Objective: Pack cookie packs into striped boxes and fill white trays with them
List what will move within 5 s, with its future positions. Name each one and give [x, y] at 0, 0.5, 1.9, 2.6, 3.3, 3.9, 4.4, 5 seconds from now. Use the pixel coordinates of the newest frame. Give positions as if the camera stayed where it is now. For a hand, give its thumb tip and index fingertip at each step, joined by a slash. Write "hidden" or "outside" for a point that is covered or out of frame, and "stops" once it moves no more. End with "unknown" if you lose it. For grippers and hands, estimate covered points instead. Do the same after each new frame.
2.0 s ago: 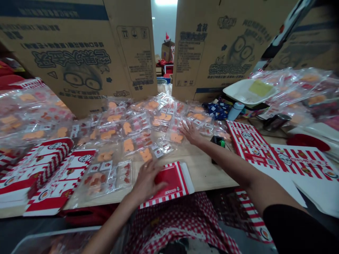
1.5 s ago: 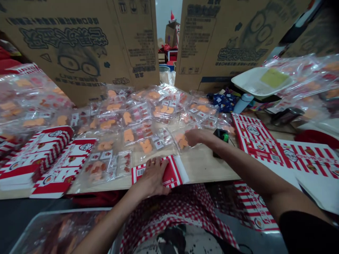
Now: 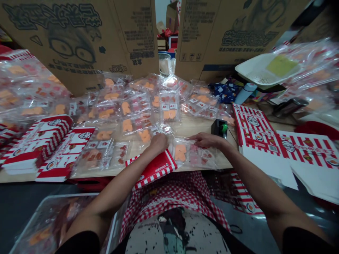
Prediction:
red and white striped box: [152, 168] [150, 171] [155, 160] [160, 151] [175, 130] [169, 128] [167, 133] [162, 142]
clear cookie pack: [194, 154] [192, 162] [182, 150] [158, 139] [175, 130] [169, 121] [167, 122] [162, 132]
left hand: [168, 145]/[168, 145] [168, 149]/[170, 150] [161, 176]/[158, 151] [144, 139]/[154, 137] [163, 127]/[165, 131] [160, 118]/[159, 113] [153, 127]/[148, 124] [147, 134]/[148, 130]
right hand: [198, 147]/[186, 141] [191, 150]/[178, 150] [189, 148]/[185, 145] [173, 146]/[160, 146] [188, 130]/[188, 117] [184, 129]/[179, 119] [185, 125]/[177, 119] [180, 136]/[173, 134]

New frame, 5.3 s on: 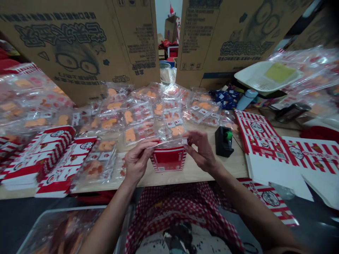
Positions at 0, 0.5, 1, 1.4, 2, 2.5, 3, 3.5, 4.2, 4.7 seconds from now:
red and white striped box: [169, 157] [168, 157] [168, 159] [170, 166] [170, 192] [168, 190] [178, 155] [185, 140] [186, 140] [187, 141]
left hand: [152, 149]/[155, 145] [160, 153]/[156, 143] [163, 159]/[161, 148] [158, 152]/[158, 148] [160, 175]/[165, 174] [160, 176]/[163, 175] [173, 158]/[172, 151] [182, 140]/[181, 139] [185, 139]/[183, 138] [182, 143]/[182, 143]
right hand: [186, 146]/[184, 136] [184, 153]/[177, 148] [182, 155]/[170, 147] [181, 149]/[174, 147] [184, 177]/[176, 174] [180, 178]/[174, 178] [199, 154]/[190, 151] [227, 143]/[227, 137] [231, 147]/[232, 149] [228, 158]/[231, 162]

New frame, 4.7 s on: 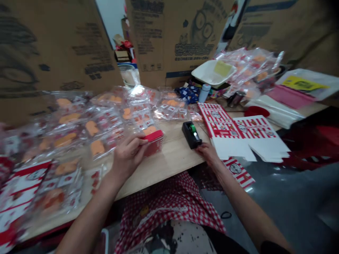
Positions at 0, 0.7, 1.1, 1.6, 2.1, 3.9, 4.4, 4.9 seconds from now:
red and white striped box: [151, 143] [142, 148] [142, 146] [141, 144] [144, 143] hidden hidden hidden
red and white striped box: [20, 201] [20, 201] [20, 201] [20, 201] [20, 201] [20, 201] [20, 201] [11, 215]
left hand: [146, 146]/[146, 146] [139, 148]/[138, 141] [138, 146]/[135, 143] [138, 144]/[134, 145] [138, 145]/[140, 143] unknown
right hand: [195, 148]/[199, 151] [144, 143]/[149, 128] [145, 140]/[147, 128] [143, 142]/[141, 123] [144, 142]/[148, 127] unknown

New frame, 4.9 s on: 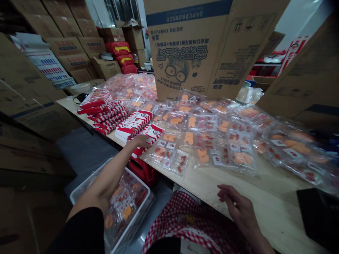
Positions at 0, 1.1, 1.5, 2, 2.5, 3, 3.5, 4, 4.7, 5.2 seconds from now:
red and white striped box: [147, 139] [240, 155] [253, 182] [248, 166] [261, 176] [240, 193] [233, 202] [235, 204] [247, 211] [246, 216]
left hand: [152, 146]/[149, 140] [203, 148]/[211, 140] [223, 170]/[226, 154] [229, 163]/[227, 166] [240, 180]/[232, 175] [225, 165]/[221, 154] [222, 161]/[218, 160] [227, 166]/[225, 159] [238, 174]/[231, 165] [231, 178]/[230, 177]
right hand: [224, 194]/[219, 190] [269, 160]/[267, 141] [259, 171]/[244, 173] [305, 163]/[281, 158] [287, 155]/[262, 162] [252, 174]/[251, 164] [247, 176]/[243, 170] [248, 178]/[243, 170] [257, 187]/[246, 181] [256, 193]/[255, 192]

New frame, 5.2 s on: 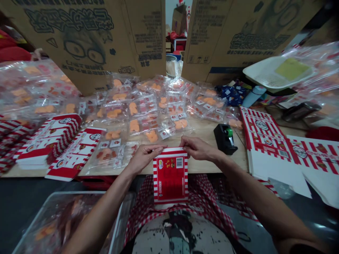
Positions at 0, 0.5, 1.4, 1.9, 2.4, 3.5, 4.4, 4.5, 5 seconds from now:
red and white striped box: [171, 176] [169, 178] [176, 163] [191, 142] [191, 141] [182, 143] [171, 154] stops
clear cookie pack: [177, 114] [177, 114] [177, 114] [177, 114] [177, 114] [177, 114] [177, 114] [176, 116] [213, 113]
left hand: [164, 150]/[166, 148] [163, 152]/[165, 150] [173, 149]/[178, 145] [182, 139]/[185, 137] [185, 139]/[184, 141] [185, 139]/[181, 139] [162, 178]/[175, 168] [160, 177]/[174, 168] [163, 145]/[164, 142]
right hand: [184, 151]/[183, 150] [182, 155]/[181, 155] [201, 146]/[196, 142] [231, 140]/[232, 143] [233, 148]/[232, 152] [184, 143]/[192, 123] [178, 123]/[180, 122] [181, 121]/[181, 122] [225, 117]/[226, 110]

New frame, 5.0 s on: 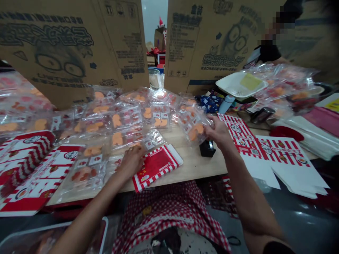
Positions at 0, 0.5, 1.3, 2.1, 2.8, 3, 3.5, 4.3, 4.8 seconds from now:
red and white striped box: [156, 167] [159, 171] [156, 164] [156, 172] [155, 152] [158, 144] [153, 149] [161, 146] [161, 148]
clear cookie pack: [193, 122] [178, 141] [194, 150] [194, 166] [183, 129] [166, 117] [154, 135] [162, 141] hidden
left hand: [148, 157]/[149, 154] [166, 139]/[165, 131] [167, 176]/[159, 148] [161, 193]/[166, 161] [164, 166]/[153, 142] [169, 157]/[143, 139] [139, 136]/[146, 134] [140, 136]/[138, 134] [149, 142]/[146, 139]
right hand: [202, 126]/[203, 119] [197, 121]/[195, 113] [197, 140]/[193, 134] [184, 157]/[172, 158] [194, 122]/[190, 115] [180, 114]/[168, 95] [159, 144]/[146, 137] [176, 143]/[180, 128] [175, 145]/[169, 142]

